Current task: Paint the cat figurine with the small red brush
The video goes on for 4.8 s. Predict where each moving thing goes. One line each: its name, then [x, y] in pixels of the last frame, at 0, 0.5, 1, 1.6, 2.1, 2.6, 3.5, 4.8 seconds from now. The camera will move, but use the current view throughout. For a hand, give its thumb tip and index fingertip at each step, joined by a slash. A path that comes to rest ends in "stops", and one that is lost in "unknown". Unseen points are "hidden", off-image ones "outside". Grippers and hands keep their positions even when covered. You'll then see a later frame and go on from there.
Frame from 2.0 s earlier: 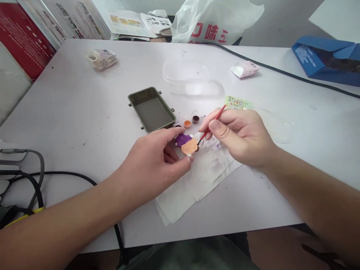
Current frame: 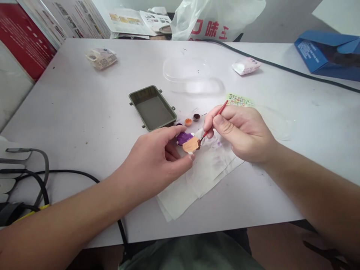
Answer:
small red paintbrush: [214, 121] [213, 124] [212, 125] [212, 123] [214, 120] [216, 121] [224, 120] [228, 138]
left hand: [190, 155]/[195, 136] [190, 156]/[196, 137] [190, 156]/[197, 139] [190, 156]/[197, 138] [191, 156]/[196, 138] [190, 157]/[196, 138] [194, 145]/[194, 149] [194, 138]/[193, 145]
right hand: [211, 117]/[205, 134] [211, 121]/[205, 138] [210, 123]/[204, 139] [210, 119]/[204, 135] [212, 116]/[206, 133] [213, 116]/[206, 133] [220, 124]/[208, 132] [218, 143]/[213, 147]

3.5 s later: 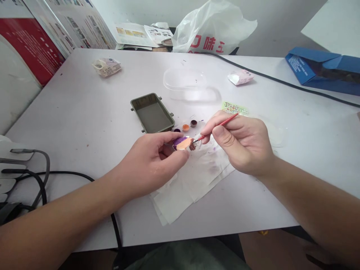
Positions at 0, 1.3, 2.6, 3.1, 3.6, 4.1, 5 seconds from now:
orange and purple cat figurine: [183, 143] [182, 141] [182, 141] [182, 140] [178, 139] [186, 145] [192, 152]
small red paintbrush: [216, 127] [220, 144] [221, 134] [220, 134] [222, 123] [227, 133] [225, 117]
left hand: [190, 149]/[190, 154] [190, 143]/[189, 150] [181, 137]/[188, 146] [181, 137]/[188, 149] [179, 132]/[187, 145] [190, 140]/[192, 155] [194, 150]/[198, 159]
right hand: [212, 131]/[202, 138] [212, 148]/[207, 152] [213, 140]/[205, 136] [215, 139]/[207, 138] [215, 123]/[209, 128] [221, 133]/[213, 140] [222, 112]/[213, 123]

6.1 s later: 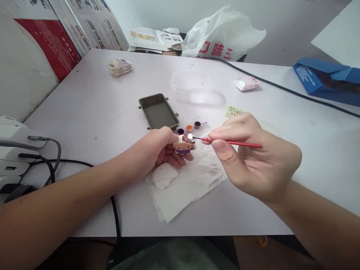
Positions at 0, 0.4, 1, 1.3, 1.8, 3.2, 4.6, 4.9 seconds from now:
orange and purple cat figurine: [184, 145] [185, 145] [188, 142] [188, 142] [188, 142] [182, 139] [181, 135] [181, 135]
small red paintbrush: [227, 142] [230, 141] [229, 150] [239, 144] [229, 148] [214, 113] [213, 114] [228, 110]
left hand: [184, 139]/[194, 150] [185, 139]/[195, 149] [192, 138]/[199, 148] [191, 138]/[199, 147] [192, 137]/[199, 147] [180, 129]/[190, 145] [179, 125]/[189, 139] [179, 124]/[190, 139]
right hand: [215, 143]/[210, 140] [216, 142]/[211, 142] [212, 149]/[208, 151] [222, 144]/[215, 146] [214, 147]/[208, 152] [208, 112]/[208, 120] [206, 115]/[206, 120] [218, 110]/[216, 118]

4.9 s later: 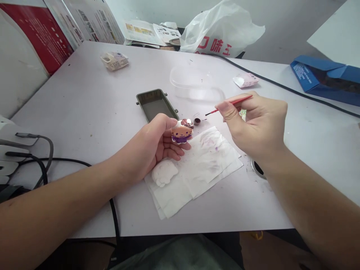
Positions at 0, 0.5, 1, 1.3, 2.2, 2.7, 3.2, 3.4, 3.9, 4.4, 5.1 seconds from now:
orange and purple cat figurine: [182, 131] [180, 133] [192, 139] [199, 152] [181, 134] [181, 134] [181, 135] [181, 135] [182, 135] [184, 136] [184, 138]
small red paintbrush: [229, 105] [229, 105] [238, 102] [241, 100] [270, 114] [225, 132] [227, 129] [229, 129] [232, 129] [230, 129] [227, 119]
left hand: [179, 120]/[190, 136] [178, 123]/[191, 137] [196, 135]/[201, 148] [196, 146]/[204, 156] [181, 129]/[191, 139] [178, 126]/[193, 138] [177, 127]/[193, 138] [178, 127]/[193, 138] [181, 130]/[192, 140] [183, 129]/[194, 141] [185, 132]/[194, 145]
right hand: [219, 105]/[217, 113] [222, 104]/[219, 115] [229, 99]/[225, 112] [232, 98]/[228, 112] [252, 112]/[242, 124] [209, 136]/[205, 136] [209, 134]/[208, 132] [210, 133]/[210, 131] [213, 132]/[212, 129] [211, 133]/[211, 129] [219, 117]/[213, 130]

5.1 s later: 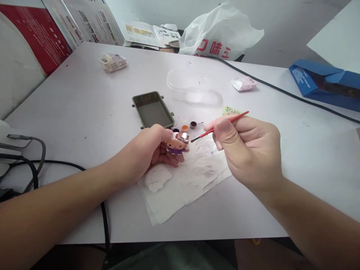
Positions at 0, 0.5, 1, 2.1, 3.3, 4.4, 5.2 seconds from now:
small red paintbrush: [220, 126] [213, 128] [211, 127] [212, 129] [215, 126] [211, 127] [218, 114]
right hand: [211, 124]/[206, 136] [207, 130]/[203, 144] [201, 128]/[208, 146] [204, 124]/[201, 143] [210, 117]/[204, 140] [205, 119]/[209, 145] [213, 111]/[209, 124]

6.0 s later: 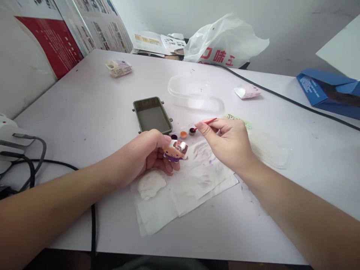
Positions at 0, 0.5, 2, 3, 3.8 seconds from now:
orange and purple cat figurine: [175, 151] [168, 147] [171, 146] stops
small red paintbrush: [205, 124] [211, 122] [209, 133] [206, 135] [211, 143]
left hand: [174, 145]/[179, 160] [166, 132]/[174, 156] [171, 131]/[176, 151] stops
right hand: [197, 124]/[196, 133] [205, 117]/[216, 139] [207, 127]/[196, 138] [199, 134]/[191, 137] [196, 145]/[192, 137]

